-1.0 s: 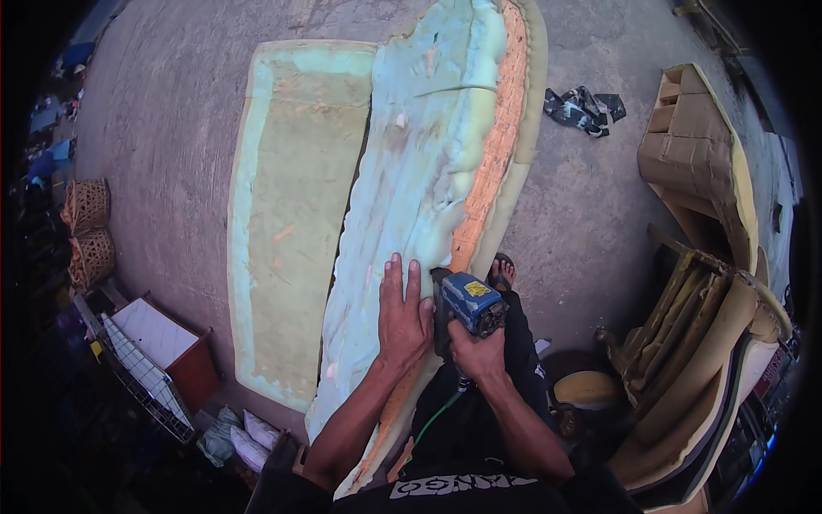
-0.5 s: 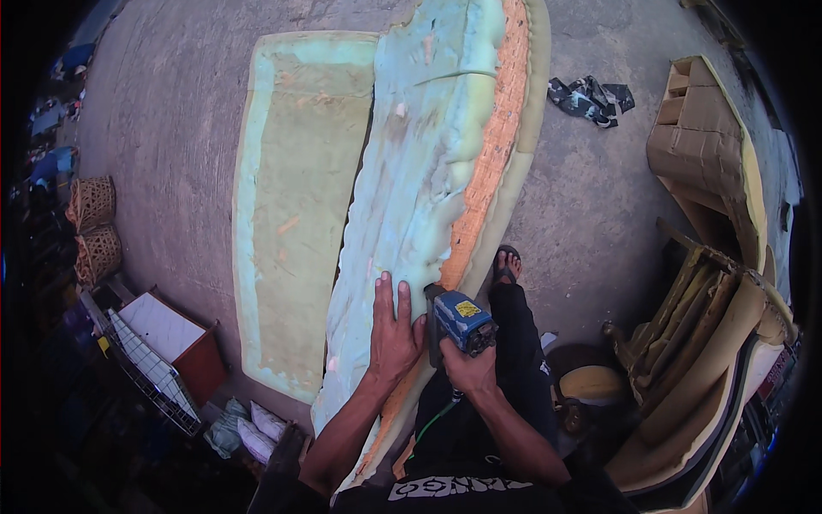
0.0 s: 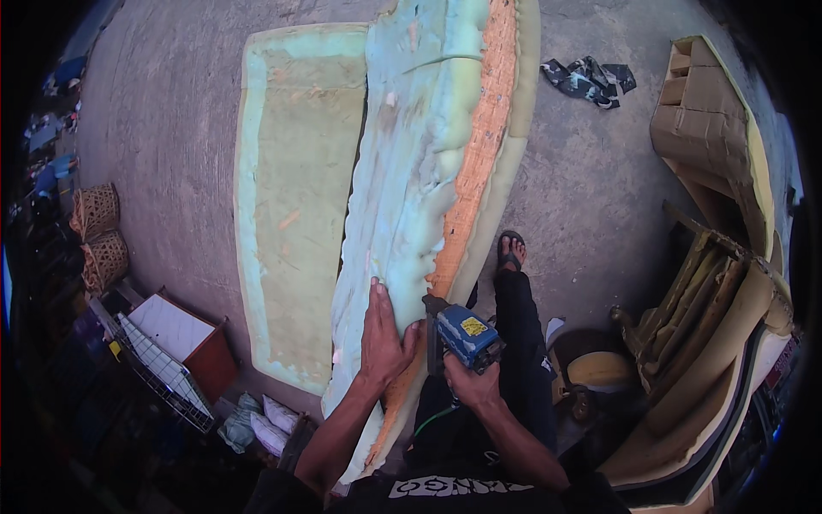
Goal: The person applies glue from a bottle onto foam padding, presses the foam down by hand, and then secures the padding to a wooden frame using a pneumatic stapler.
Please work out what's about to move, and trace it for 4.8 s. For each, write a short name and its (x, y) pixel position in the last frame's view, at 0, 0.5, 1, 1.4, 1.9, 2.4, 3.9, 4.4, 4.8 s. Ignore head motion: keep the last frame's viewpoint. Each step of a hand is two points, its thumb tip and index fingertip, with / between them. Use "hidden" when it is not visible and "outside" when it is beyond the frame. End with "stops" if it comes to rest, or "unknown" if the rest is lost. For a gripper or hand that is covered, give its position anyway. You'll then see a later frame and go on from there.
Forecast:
blue pneumatic stapler: (464, 337) (468, 341) (458, 352) (447, 343) (444, 361) (437, 350) (453, 366) (448, 372) (436, 357)
left hand: (417, 327)/(381, 285) (407, 347)/(364, 290) (403, 342)/(375, 307) (405, 341)/(375, 305) (400, 339)/(373, 308) (401, 342)/(373, 306) (396, 350)/(379, 317) (400, 352)/(389, 326) (396, 361)/(385, 327)
right hand: (444, 353)/(449, 335) (444, 359)/(447, 343) (436, 370)/(443, 352) (426, 360)/(430, 345) (425, 380)/(432, 367) (421, 365)/(425, 356) (436, 384)/(437, 369) (425, 386)/(430, 368) (420, 376)/(424, 359)

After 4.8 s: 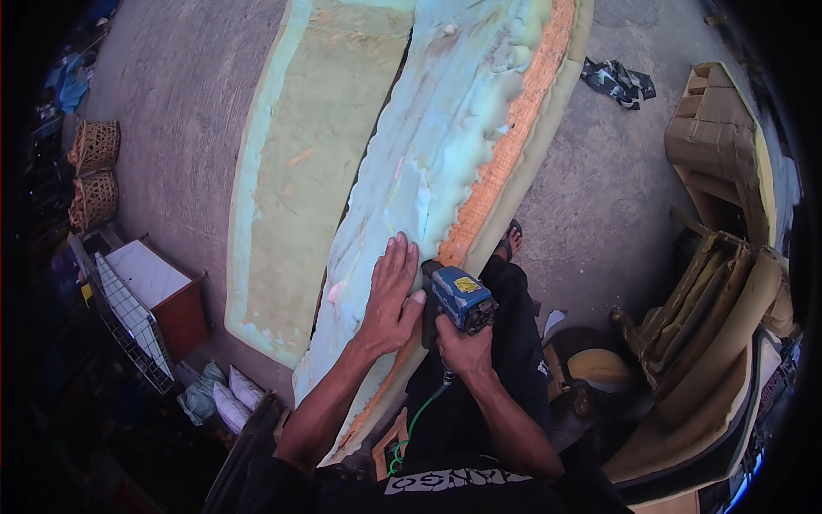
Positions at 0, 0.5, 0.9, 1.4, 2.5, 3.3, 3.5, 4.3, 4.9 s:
blue pneumatic stapler: (459, 298) (468, 326) (467, 338) (469, 336) (447, 342) (441, 350) (437, 342) (430, 343) (432, 367)
left hand: (414, 291)/(407, 244) (400, 306)/(386, 260) (411, 310)/(395, 269) (412, 318)/(417, 285) (403, 305)/(411, 274) (398, 330)/(393, 301) (398, 330)/(396, 302) (392, 343)/(377, 306) (389, 342)/(376, 310)
right hand: (437, 319)/(442, 302) (442, 345)/(445, 338) (437, 354)/(441, 346) (440, 353)/(443, 347) (421, 358)/(429, 349) (415, 366)/(422, 349) (411, 357)/(419, 347) (410, 358)/(415, 346) (411, 382)/(417, 372)

